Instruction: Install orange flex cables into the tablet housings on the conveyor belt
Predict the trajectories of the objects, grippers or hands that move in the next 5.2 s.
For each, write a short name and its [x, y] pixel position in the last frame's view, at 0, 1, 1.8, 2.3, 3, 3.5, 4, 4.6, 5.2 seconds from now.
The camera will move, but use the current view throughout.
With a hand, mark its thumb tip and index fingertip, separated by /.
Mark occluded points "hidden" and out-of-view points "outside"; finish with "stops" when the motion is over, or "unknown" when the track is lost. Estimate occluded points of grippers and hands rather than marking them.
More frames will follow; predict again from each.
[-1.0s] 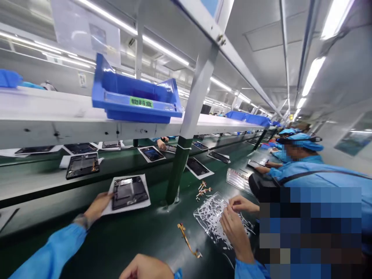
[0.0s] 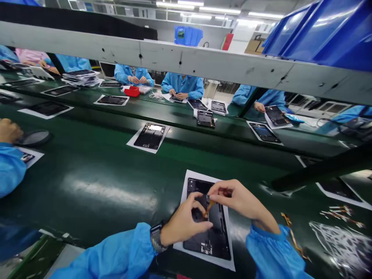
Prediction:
orange flex cable: [209, 208] [195, 194] [195, 195] [190, 200] [187, 201] [188, 202] [192, 200] [199, 200] [199, 200]
left hand: [208, 225]/[204, 198] [192, 201]/[195, 200] [193, 203]/[196, 202] [193, 206]/[194, 206] [192, 206]/[194, 206] [193, 212]/[195, 203] [190, 223]/[196, 210] [187, 230]/[194, 212] [187, 230]/[193, 214]
right hand: [210, 198]/[210, 201] [192, 182]/[194, 179] [194, 182]/[197, 178] [193, 183]/[197, 178] [192, 183]/[197, 178] [208, 177]/[201, 179] [205, 203]/[202, 203] [197, 208]/[190, 209] [193, 207]/[190, 208]

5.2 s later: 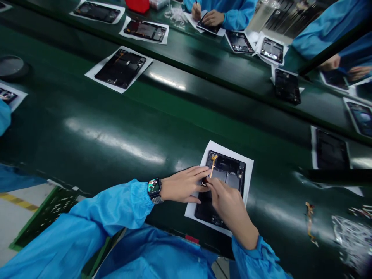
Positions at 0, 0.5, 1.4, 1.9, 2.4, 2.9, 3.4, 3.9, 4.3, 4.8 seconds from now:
black tablet housing on white sheet: [221, 191] [221, 191] [204, 185] [189, 152] [188, 123] [187, 93] stops
black tablet housing on white sheet: [332, 153] [332, 153] [332, 153] [332, 153] [332, 153] [329, 140] [295, 146] [228, 198] [221, 206] [221, 206]
orange flex cable: [212, 170] [210, 169] [180, 84] stops
orange flex cable: [310, 224] [310, 224] [261, 194] [240, 181] [227, 177] [224, 180] [241, 194] [263, 259] [227, 211] [208, 175]
left hand: [200, 203]/[209, 189] [200, 203]/[210, 189] [221, 147]/[219, 145] [219, 122]/[215, 123] unknown
right hand: [212, 184]/[206, 183] [215, 185]/[209, 184] [325, 191]/[318, 189] [261, 182]/[261, 184] [251, 175]/[249, 177] [252, 176]/[248, 178] [273, 199]/[270, 200] outside [279, 238]/[266, 237] [216, 166]/[213, 168]

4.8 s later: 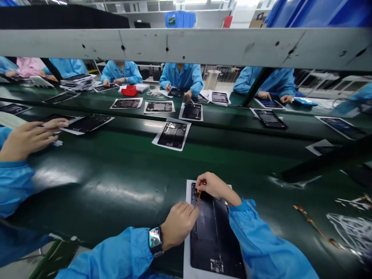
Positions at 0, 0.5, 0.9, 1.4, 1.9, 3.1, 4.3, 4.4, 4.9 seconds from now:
right hand: [199, 188]/[198, 190] [205, 184]/[207, 185] [207, 193]/[207, 194] [202, 187]/[201, 190] [197, 185]/[198, 187] [197, 191]/[200, 185] [197, 189]/[205, 186] stops

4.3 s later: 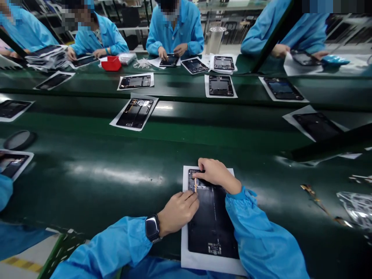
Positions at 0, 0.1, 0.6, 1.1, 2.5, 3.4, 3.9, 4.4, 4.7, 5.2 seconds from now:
left hand: [196, 205]/[197, 202] [196, 205]/[198, 202] [197, 205]/[198, 202] [197, 205]/[198, 202] [194, 204]/[197, 195] [188, 209]/[194, 208] [183, 196]/[190, 193] [183, 197]/[191, 193] stops
right hand: [195, 175]/[203, 171] [195, 175]/[202, 171] [195, 175]/[202, 170] [195, 174]/[202, 170] [216, 196]/[214, 196] [205, 209]/[203, 207] [196, 207]/[195, 209] [197, 212]/[195, 207] [191, 206]/[189, 209] [196, 208]/[195, 208]

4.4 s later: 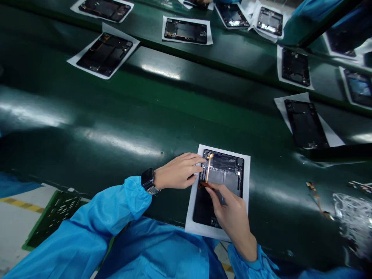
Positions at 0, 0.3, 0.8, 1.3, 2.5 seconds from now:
black tablet housing on white sheet: [220, 190] [220, 190] [220, 190] [220, 190] [208, 88]
orange flex cable: [318, 201] [318, 201] [318, 201] [318, 201] [270, 176]
left hand: [196, 175]/[204, 173] [196, 176]/[203, 173] [196, 177]/[204, 173] [200, 167]/[208, 166] [244, 62]/[238, 59]
right hand: [211, 192]/[208, 187] [205, 186]/[201, 187] [211, 188]/[207, 187] [231, 186]/[231, 179] [277, 176]/[273, 175]

